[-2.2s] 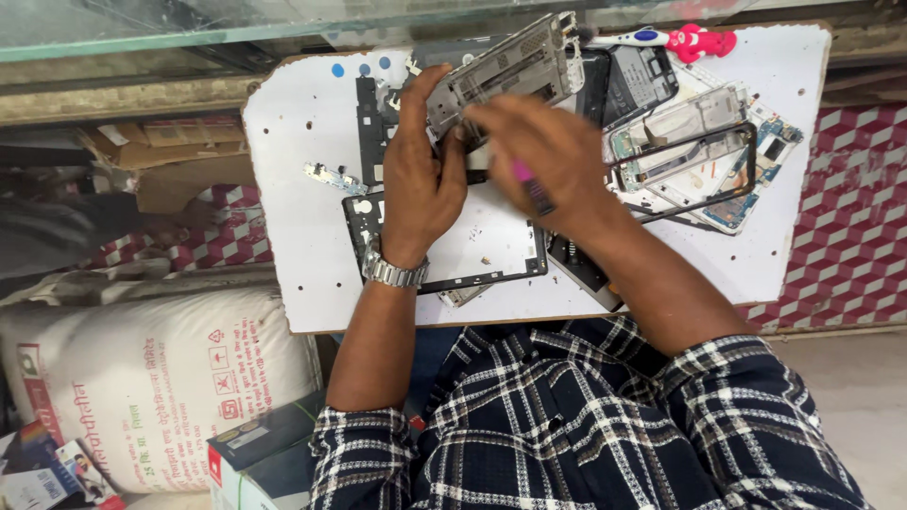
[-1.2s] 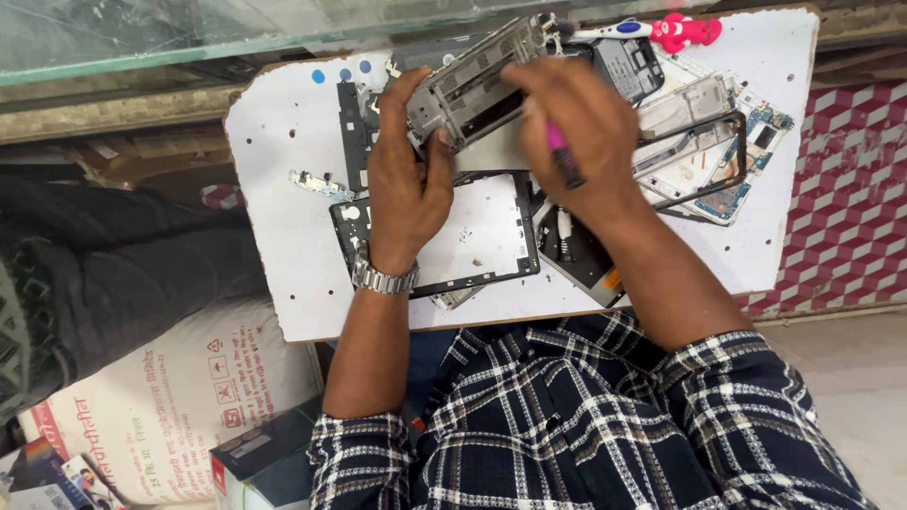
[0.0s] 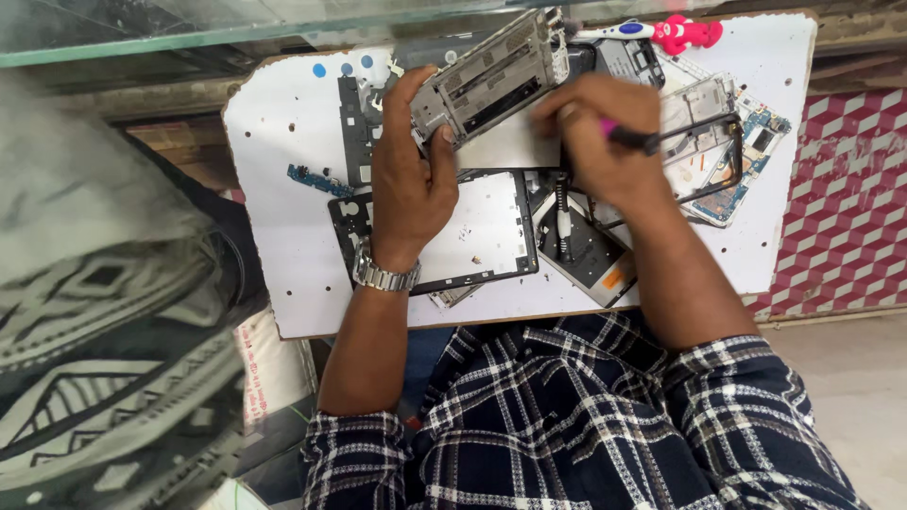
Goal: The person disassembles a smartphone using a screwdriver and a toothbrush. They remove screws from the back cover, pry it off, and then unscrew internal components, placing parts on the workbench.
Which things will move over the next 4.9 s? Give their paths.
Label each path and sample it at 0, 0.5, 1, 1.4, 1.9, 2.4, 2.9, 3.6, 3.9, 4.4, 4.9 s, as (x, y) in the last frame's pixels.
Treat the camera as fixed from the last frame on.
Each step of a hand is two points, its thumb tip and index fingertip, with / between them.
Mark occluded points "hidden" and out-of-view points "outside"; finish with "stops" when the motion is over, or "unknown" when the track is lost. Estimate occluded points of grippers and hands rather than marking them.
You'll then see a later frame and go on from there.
pink and black screwdriver: (607, 129) (560, 156) (553, 147) (547, 158) (544, 157) (543, 170) (692, 109) (798, 152) (796, 148) (792, 175) (782, 170)
white work board: (522, 177) (522, 177) (522, 177) (522, 177) (522, 177) (522, 177) (522, 177) (541, 191) (533, 184) (523, 199) (516, 202)
left hand: (445, 124)/(424, 70) (445, 124)/(428, 69) (441, 120)/(420, 66) (439, 123)/(421, 69) (443, 124)/(426, 70) (446, 126)/(428, 69) (452, 135)/(433, 76) (427, 170)/(374, 113) (301, 232)/(284, 236) (280, 248)/(265, 238) (432, 141)/(380, 87)
right hand: (570, 103)/(539, 113) (520, 136)/(510, 149) (520, 132)/(500, 134) (510, 139)/(493, 141) (511, 142)/(496, 142) (515, 139)/(500, 142) (673, 69)/(635, 41) (780, 126)/(802, 105) (778, 118)/(790, 102) (781, 135)/(789, 115) (770, 136)/(775, 120)

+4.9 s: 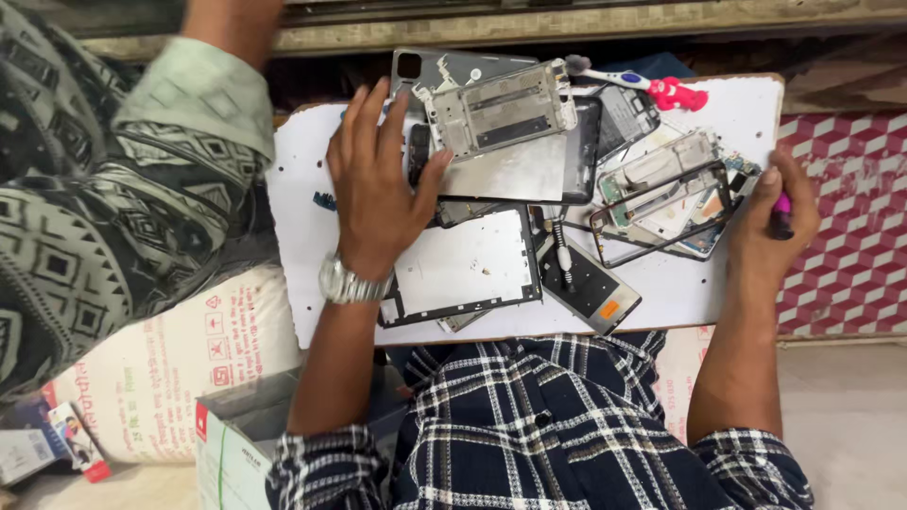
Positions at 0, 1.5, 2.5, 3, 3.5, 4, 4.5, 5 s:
silver metal phone midframe: (502, 111) (518, 206) (518, 196) (522, 196) (521, 193) (521, 194) (530, 199) (529, 199)
pink and black screwdriver: (782, 204) (556, 260) (560, 245) (555, 247) (550, 248) (568, 240) (581, 248) (600, 236)
hollow black phone bezel: (662, 214) (662, 214) (638, 300) (634, 296) (645, 291) (625, 297) (640, 301) (668, 298)
black-edged tablet panel: (507, 153) (537, 186) (538, 179) (541, 171) stops
left hand: (445, 153)/(399, 99) (505, 261)/(489, 163) (507, 252)/(489, 160) (509, 249)/(492, 171) (510, 243)/(493, 167) (510, 248)/(491, 166) stops
right hand: (773, 171)/(780, 155) (525, 241)/(523, 207) (530, 216)/(535, 199) (514, 213)/(528, 207) (514, 210)/(529, 207) (539, 199)/(548, 193) (555, 210)/(567, 203) (575, 192)/(588, 182)

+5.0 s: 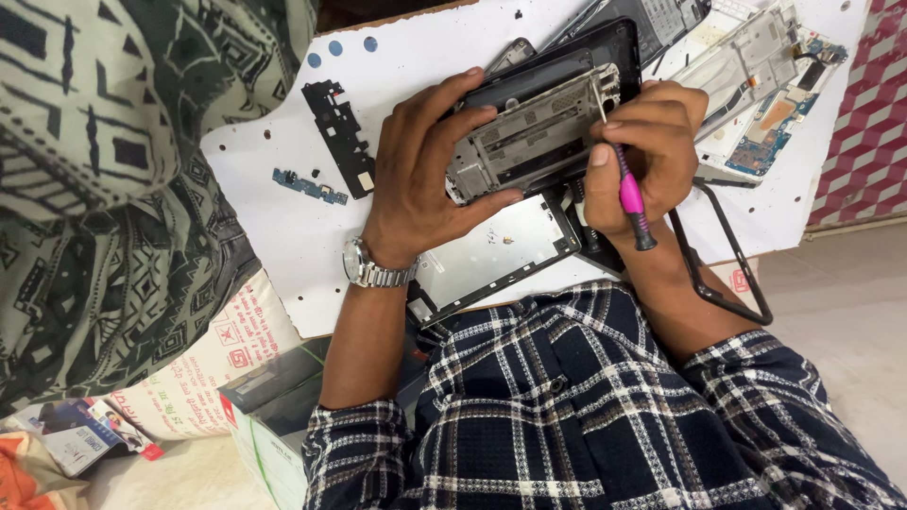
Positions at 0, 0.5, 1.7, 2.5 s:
pink and black screwdriver: (626, 184) (625, 187) (551, 210) (626, 172)
hollow black phone bezel: (714, 251) (707, 255) (661, 259) (692, 260)
right hand: (591, 130)/(608, 115) (586, 136)/(601, 120) (501, 166)/(508, 156) (588, 126)/(584, 120)

